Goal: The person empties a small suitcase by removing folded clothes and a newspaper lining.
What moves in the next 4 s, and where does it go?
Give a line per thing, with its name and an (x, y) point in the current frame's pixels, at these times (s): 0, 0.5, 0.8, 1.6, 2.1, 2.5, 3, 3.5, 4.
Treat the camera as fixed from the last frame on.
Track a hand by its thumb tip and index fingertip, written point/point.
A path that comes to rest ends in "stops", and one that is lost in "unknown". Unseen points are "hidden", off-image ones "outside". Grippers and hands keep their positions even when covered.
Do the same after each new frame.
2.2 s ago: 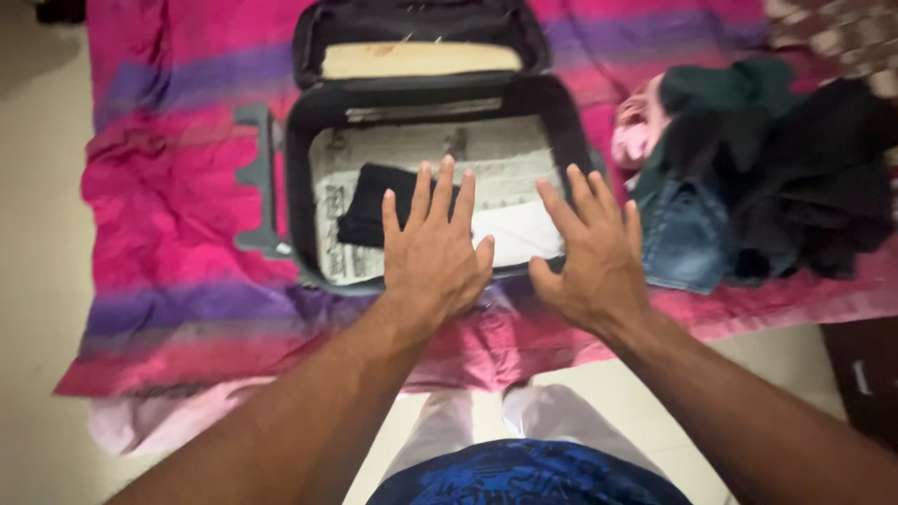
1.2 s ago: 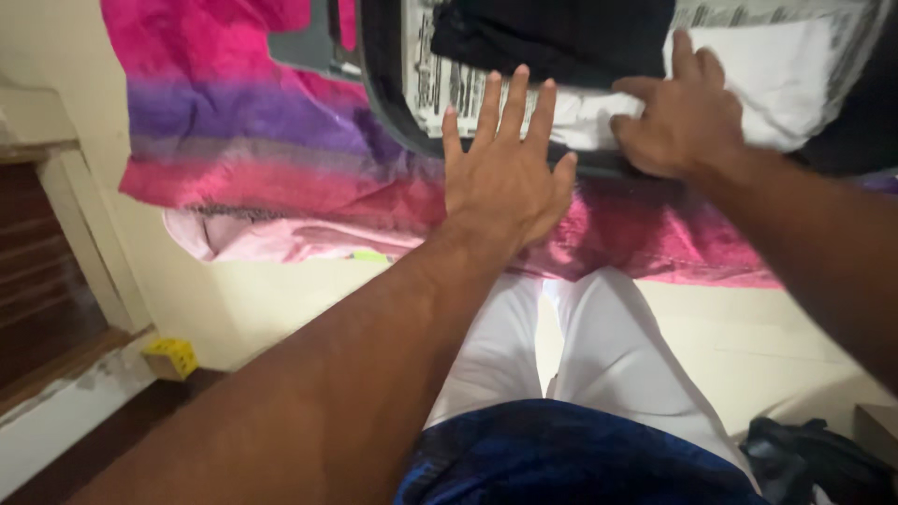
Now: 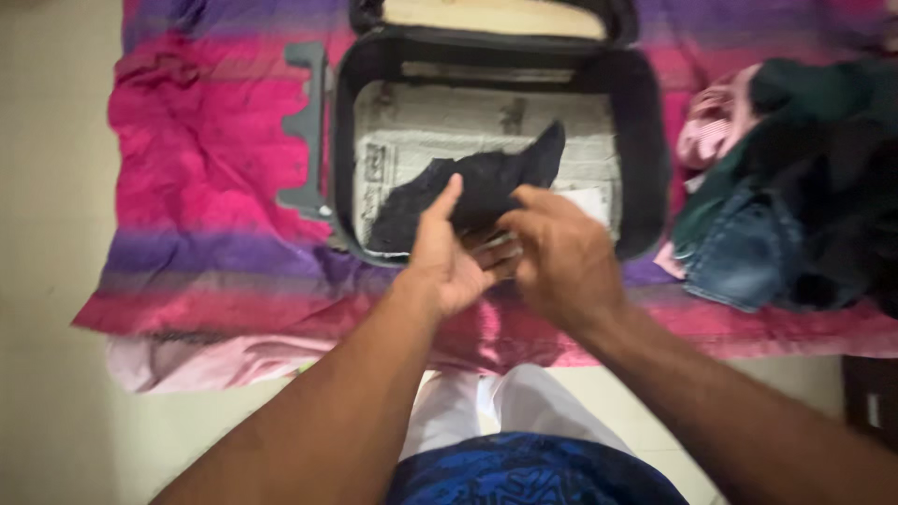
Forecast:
black T-shirt with red and white print: (474, 194) (566, 216) outside hidden outside outside outside outside outside
left hand: (452, 176)/(505, 204) (496, 211)/(544, 207) (627, 271)/(681, 244) (840, 477)/(681, 466) outside outside outside outside outside
right hand: (526, 239)/(509, 218) (598, 349)/(601, 305) (716, 352)/(760, 212) outside outside outside outside outside outside

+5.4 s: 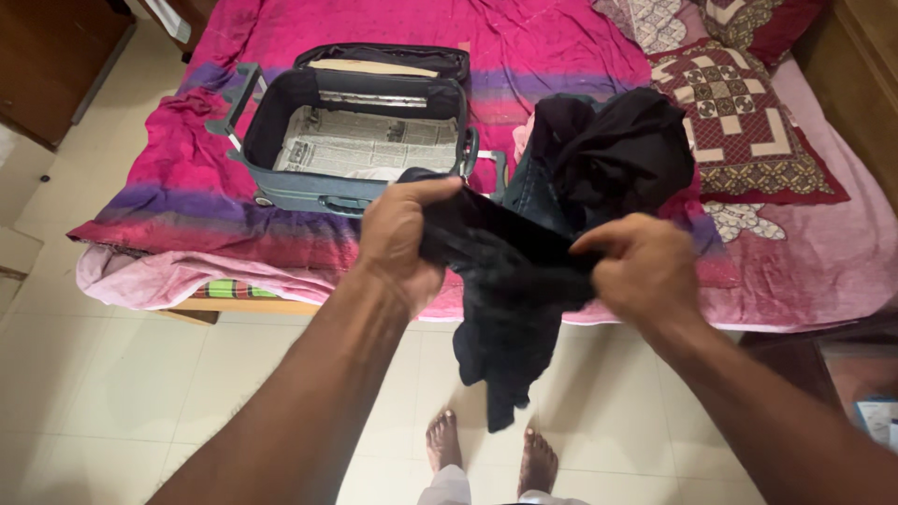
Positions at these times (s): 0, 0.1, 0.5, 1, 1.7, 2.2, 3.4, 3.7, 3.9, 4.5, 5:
black T-shirt with red and white print: (505, 288) (509, 308) (528, 329) (612, 244) (568, 249) (648, 320) (531, 291) (485, 281) (450, 278) (492, 242) (487, 198)
left hand: (452, 171)/(454, 176) (480, 185)/(486, 187) (590, 200)/(603, 244) (590, 218)/(531, 207) (762, 216)/(754, 223) outside/(890, 444) (536, 251)/(545, 203) (427, 182)/(436, 193) (349, 211)/(368, 215) (497, 280)/(447, 218) (329, 209)/(328, 215)
right hand: (612, 263)/(582, 244) (582, 277)/(537, 251) (545, 237)/(518, 251) (603, 188)/(568, 195) (573, 220)/(546, 232) (563, 223)/(539, 238) (509, 203)/(498, 222) (500, 204)/(515, 241) (499, 207)/(457, 187) (498, 123)/(500, 76) (679, 95)/(673, 78)

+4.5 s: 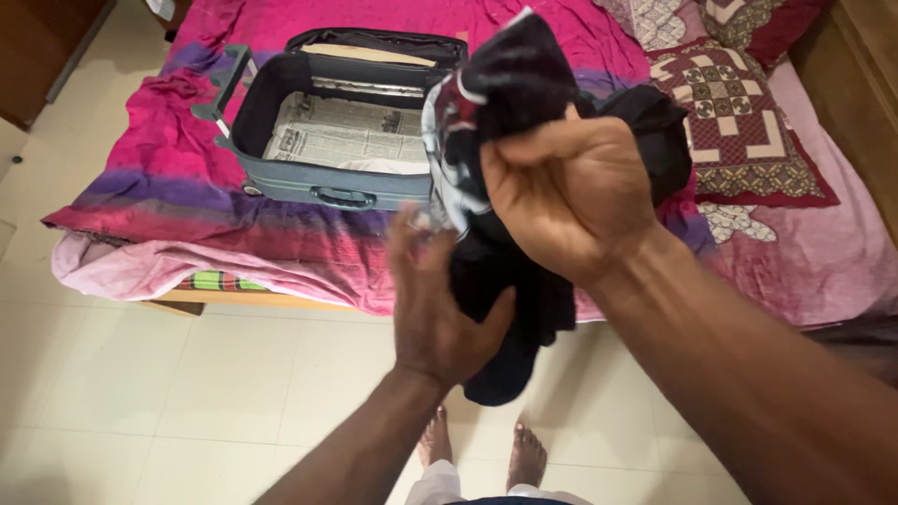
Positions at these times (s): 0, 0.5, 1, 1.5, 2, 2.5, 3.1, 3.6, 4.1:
black T-shirt with red and white print: (505, 252) (490, 200) (467, 290) (505, 296) (434, 266) (537, 166) (553, 203) (574, 217) (482, 258)
left hand: (502, 287)/(453, 222) (325, 207)/(324, 214) (475, 147)/(443, 165) (412, 279)/(433, 245) (440, 156)/(442, 148) (598, 262)/(581, 215) (434, 172)/(463, 183) (512, 204)/(508, 222) (446, 167)/(457, 164)
right hand: (515, 127)/(519, 78) (688, 99)/(683, 81) (478, 239)/(472, 201) (552, 163)/(538, 192) (466, 259)/(479, 260) (569, 140)/(530, 151) (546, 142)/(532, 135) (571, 176)/(548, 192) (529, 220)/(500, 227)

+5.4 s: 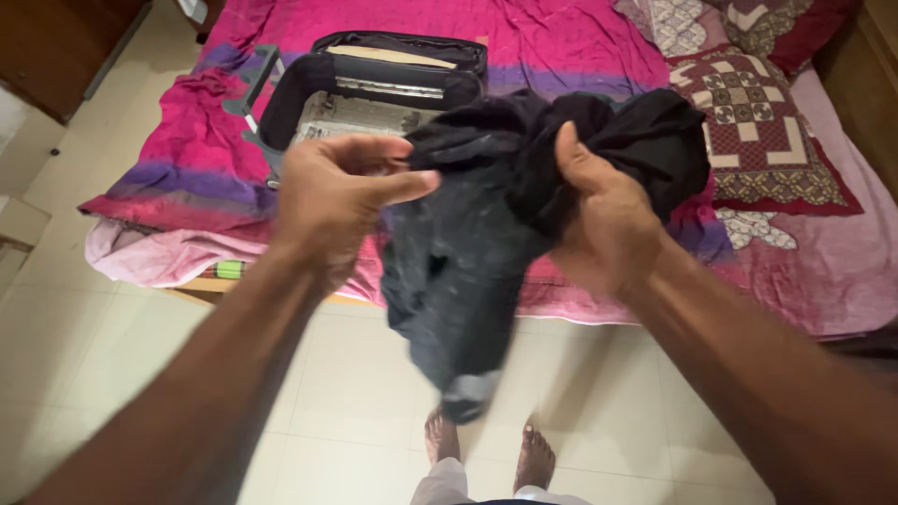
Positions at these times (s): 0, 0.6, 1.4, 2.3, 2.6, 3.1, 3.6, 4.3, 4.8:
black T-shirt with red and white print: (470, 231) (533, 212) (532, 231) (453, 264) (466, 233) (498, 220) (456, 230) (436, 304) (475, 284)
left hand: (426, 180)/(407, 156) (482, 194)/(490, 163) (429, 90)/(456, 125) (435, 100)/(457, 133) (478, 240)/(440, 169) (455, 332)/(465, 291) (352, 239)/(362, 263) (446, 161)/(448, 161) (430, 175)/(450, 184)
right hand: (567, 128)/(497, 143) (585, 82)/(534, 103) (574, 121)/(550, 153) (470, 227)/(488, 223) (470, 86)/(443, 109) outside (753, 27)/(750, 24) (438, 274)/(429, 264) (478, 242)/(458, 241)

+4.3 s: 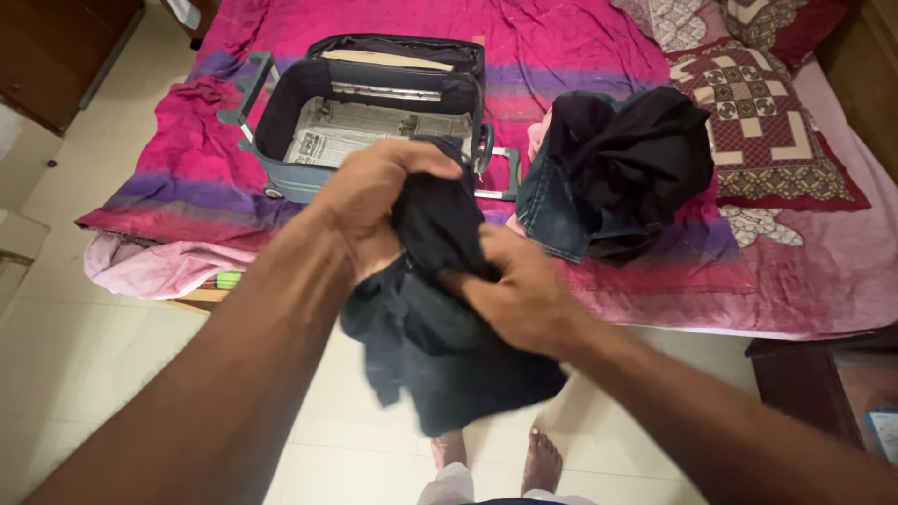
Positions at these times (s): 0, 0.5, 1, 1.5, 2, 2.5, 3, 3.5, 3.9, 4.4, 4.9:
black T-shirt with red and white print: (442, 309) (480, 288) (446, 226) (552, 246) (522, 273) (436, 207) (429, 183) (473, 161) (503, 164) (484, 193) (491, 216)
left hand: (450, 162)/(452, 163) (434, 177)/(454, 186) (347, 132)/(352, 135) (512, 226)/(474, 173) (382, 297)/(411, 271) (368, 81)/(447, 90) (207, 20)/(293, 35) (362, 162)/(342, 118) (481, 139)/(459, 107) (340, 80)/(461, 70) (462, 161)/(490, 137)
right hand: (443, 278)/(434, 268) (483, 244)/(463, 244) (579, 91)/(556, 73) (575, 63)/(550, 22) (732, 67)/(714, 48) (520, 218)/(507, 190) (538, 149)/(524, 158) outside/(728, 28) (637, 10)/(614, 44) (537, 158)/(528, 165) (517, 277)/(496, 268)

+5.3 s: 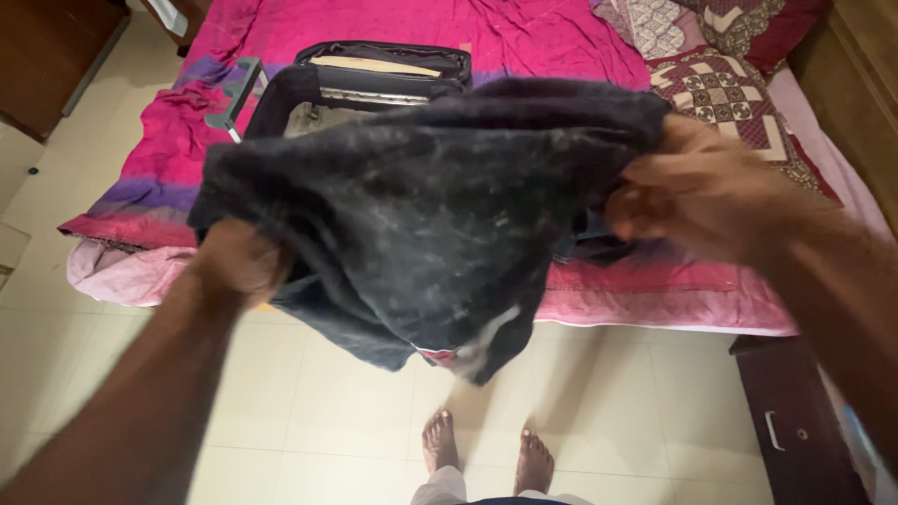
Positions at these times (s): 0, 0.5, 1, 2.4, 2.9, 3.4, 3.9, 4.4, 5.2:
black T-shirt with red and white print: (435, 217) (427, 226) (455, 202) (477, 235) (484, 178) (654, 83) (615, 140) (629, 130) hidden
left hand: (301, 200)/(329, 164) (388, 188)/(385, 180) (361, 280)/(301, 259) (394, 127)/(440, 178) (491, 74)/(517, 102) (577, 65)/(590, 77) (543, 101)/(530, 82) (427, 181)/(421, 154) (391, 220)/(391, 206)
right hand: (623, 159)/(602, 149) (632, 153)/(646, 92) (599, 79)/(596, 92) (598, 196)/(598, 192) (515, 239)/(548, 140) (751, 32)/(691, 38) (672, 107)/(698, 90) (480, 203)/(478, 170) (442, 230)/(445, 216)

